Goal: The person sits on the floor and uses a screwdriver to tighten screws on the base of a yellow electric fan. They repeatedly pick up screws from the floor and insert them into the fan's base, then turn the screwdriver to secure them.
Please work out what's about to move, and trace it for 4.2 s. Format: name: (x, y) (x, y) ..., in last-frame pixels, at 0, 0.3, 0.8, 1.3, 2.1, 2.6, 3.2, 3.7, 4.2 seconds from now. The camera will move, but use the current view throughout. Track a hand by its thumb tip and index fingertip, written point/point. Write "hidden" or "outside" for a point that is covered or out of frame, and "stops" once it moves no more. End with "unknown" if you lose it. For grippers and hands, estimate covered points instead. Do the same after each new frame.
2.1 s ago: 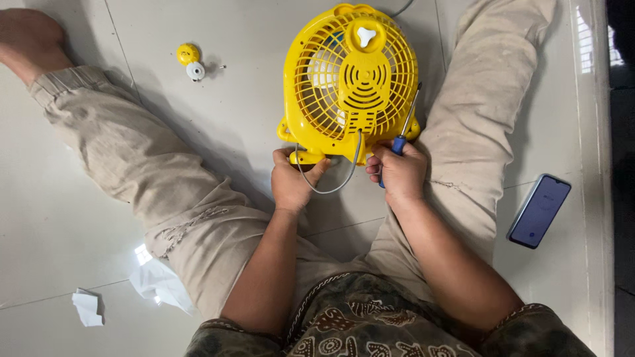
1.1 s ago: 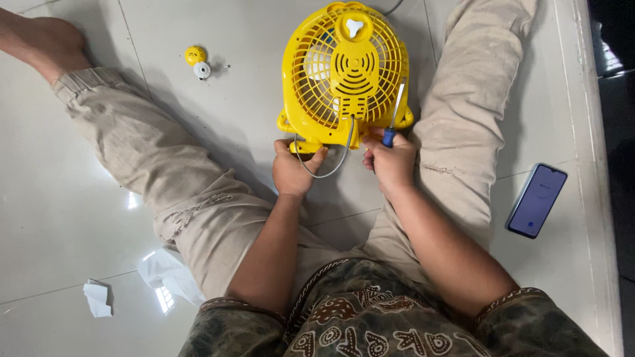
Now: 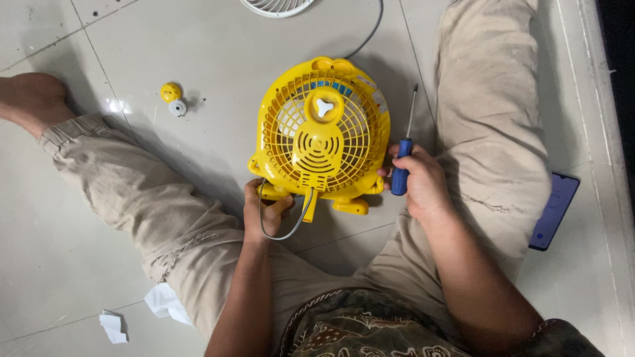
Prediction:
yellow electric fan: (321, 134) (321, 138) (285, 154) (249, 153) (283, 171) (316, 198) (333, 162) (334, 133) (324, 168)
blue-handled screwdriver: (407, 140) (408, 140) (408, 139) (410, 136) (412, 137) (413, 141) (458, 140) (432, 134) (447, 144)
left hand: (288, 195)/(267, 181) (290, 197)/(268, 181) (292, 199)/(268, 183) (291, 200)/(265, 184) (292, 197)/(269, 183) (292, 198)/(271, 183) (291, 200)/(267, 184) (292, 192)/(272, 177) (301, 186)/(277, 170)
right hand: (398, 160)/(393, 152) (398, 160)/(395, 151) (398, 159)/(394, 150) (402, 152)/(398, 141) (404, 157)/(400, 145) (402, 159)/(400, 148) (437, 165)/(438, 144) (419, 159)/(417, 140) (433, 172)/(449, 157)

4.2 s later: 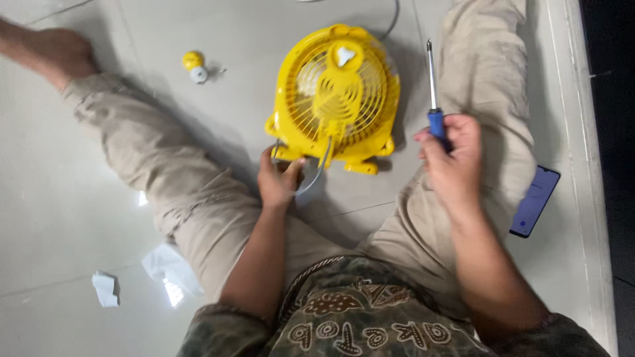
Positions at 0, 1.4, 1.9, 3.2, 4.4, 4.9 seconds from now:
yellow electric fan: (336, 97) (332, 110) (306, 118) stops
blue-handled screwdriver: (435, 109) hidden hidden hidden (315, 166) hidden
left hand: (302, 160)/(281, 146) (301, 160)/(286, 147) (331, 199)/(333, 167) (331, 187)/(332, 163) (326, 184)/(326, 151) (326, 183)/(326, 151)
right hand: (422, 134)/(436, 121) (333, 177)/(327, 165) (320, 180)/(338, 155) (316, 164)/(327, 142) (318, 171)/(316, 145) (316, 167)/(333, 138)

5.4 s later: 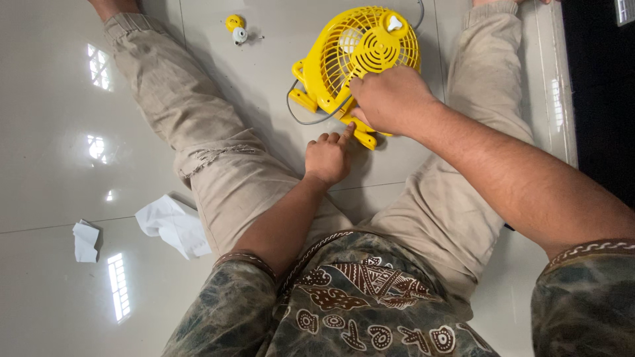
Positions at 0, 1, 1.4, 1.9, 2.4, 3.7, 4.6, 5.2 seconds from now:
yellow electric fan: (357, 63) (362, 71) (361, 68) (359, 71) (362, 68) (361, 71) (363, 75) (363, 86)
left hand: (342, 156)/(350, 125) (349, 118)/(336, 109) (349, 120)/(336, 111) (351, 119)/(337, 110) (350, 124)/(338, 111) (352, 117)/(337, 111) (353, 117)/(338, 114) (345, 120)/(338, 103)
right hand: (358, 117)/(366, 97) (357, 119)/(360, 107) (360, 117)/(360, 110) (364, 114)/(365, 110) (366, 122)/(364, 117) (368, 119)/(366, 113) (370, 120)/(370, 114) (446, 56)/(431, 28)

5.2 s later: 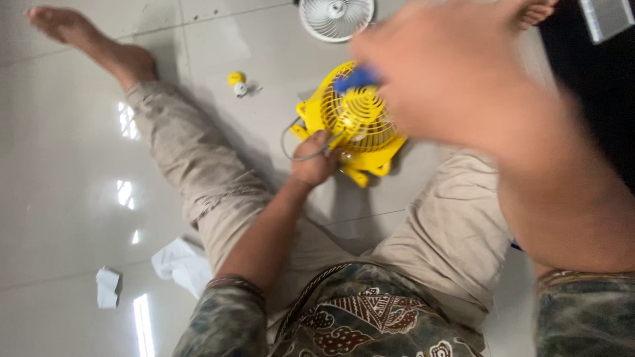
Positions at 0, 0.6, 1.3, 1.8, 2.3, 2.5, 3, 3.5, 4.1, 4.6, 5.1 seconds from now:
yellow electric fan: (349, 117) (351, 115) (352, 113) (346, 105) (330, 119) (328, 117) (370, 105) (347, 122) (359, 103) stops
blue-handled screwdriver: (355, 79) (424, 97) (416, 108) (398, 92) (406, 117) (401, 110) (426, 129) (400, 133) (429, 111) (425, 102) (411, 132)
left hand: (338, 149)/(330, 134) (317, 132)/(312, 118) (309, 106)/(297, 87) (365, 135)/(318, 110) (286, 121)/(263, 118) (289, 141)/(289, 137) (316, 118)/(313, 107) (300, 130)/(298, 125) (261, 82)/(264, 77) (297, 98)/(296, 97) (304, 125)/(303, 119)
right hand: (403, 88)/(387, 68) (407, 119)/(408, 118) (403, 132)/(403, 130) (386, 100)/(385, 90) (394, 140)/(394, 124) (388, 130)/(386, 127) (412, 152)/(411, 139) (389, 154)/(387, 146) (413, 129)/(414, 126) (411, 120)/(412, 123) (399, 142)/(400, 141)

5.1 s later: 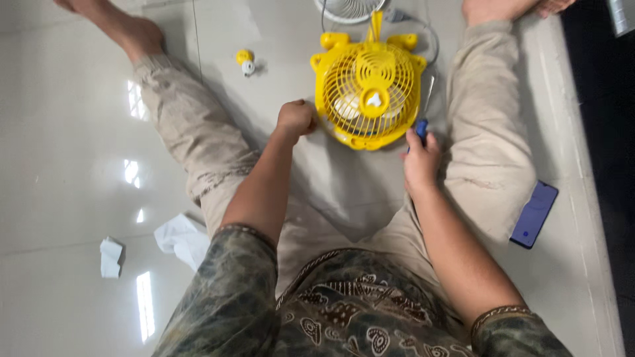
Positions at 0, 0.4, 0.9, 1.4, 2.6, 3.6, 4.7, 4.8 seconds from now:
yellow electric fan: (369, 91) (369, 97) (359, 100) (352, 98) (357, 99) (341, 109) (331, 116) (330, 115)
blue-handled screwdriver: (423, 121) (433, 119) (438, 91) (390, 165) (368, 155) (360, 140) (350, 143) (350, 144)
small metal screw: hidden hidden hidden (370, 166) (359, 155) hidden hidden hidden
left hand: (311, 112)/(310, 105) (302, 64)/(303, 53) (298, 124)/(293, 128) (364, 164)/(369, 169) (356, 155)/(359, 162) (350, 144)/(352, 160) stops
right hand: (409, 131)/(411, 130) (420, 126)/(415, 130) (426, 103)/(423, 99) (375, 166)/(379, 163) (366, 154)/(368, 149) (382, 139)/(377, 139) (351, 127)/(350, 118) (351, 137)/(342, 125)

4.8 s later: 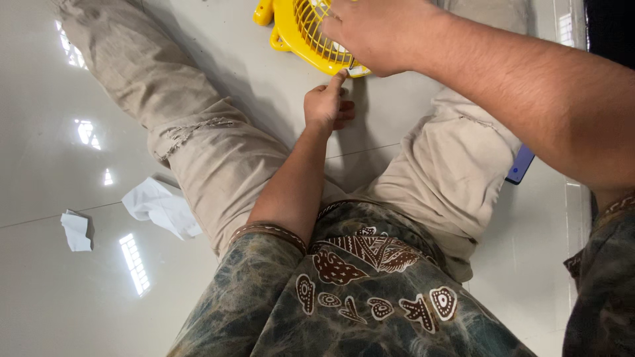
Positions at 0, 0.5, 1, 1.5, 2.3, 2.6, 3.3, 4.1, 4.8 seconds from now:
yellow electric fan: (322, 26) (333, 0) outside outside outside outside outside outside outside
blue-handled screwdriver: (353, 61) (357, 58) (360, 55) (364, 52) (365, 46) (366, 48) (363, 47) (363, 46) (370, 40)
left hand: (343, 69)/(344, 92) (345, 66)/(346, 89) (344, 66)/(345, 91) (341, 66)/(351, 74) (343, 64)/(350, 73) (342, 63)/(349, 74) (341, 65)/(347, 75) (342, 64)/(349, 74) (345, 63)/(352, 73)
right hand: (354, 52)/(342, 35) (352, 55)/(342, 12) (350, 62)/(364, 32) (369, 72)/(384, 38) (368, 59)/(379, 27) (365, 62)/(393, 34) (363, 59)/(369, 21) (369, 65)/(378, 28) (378, 53)/(366, 14)

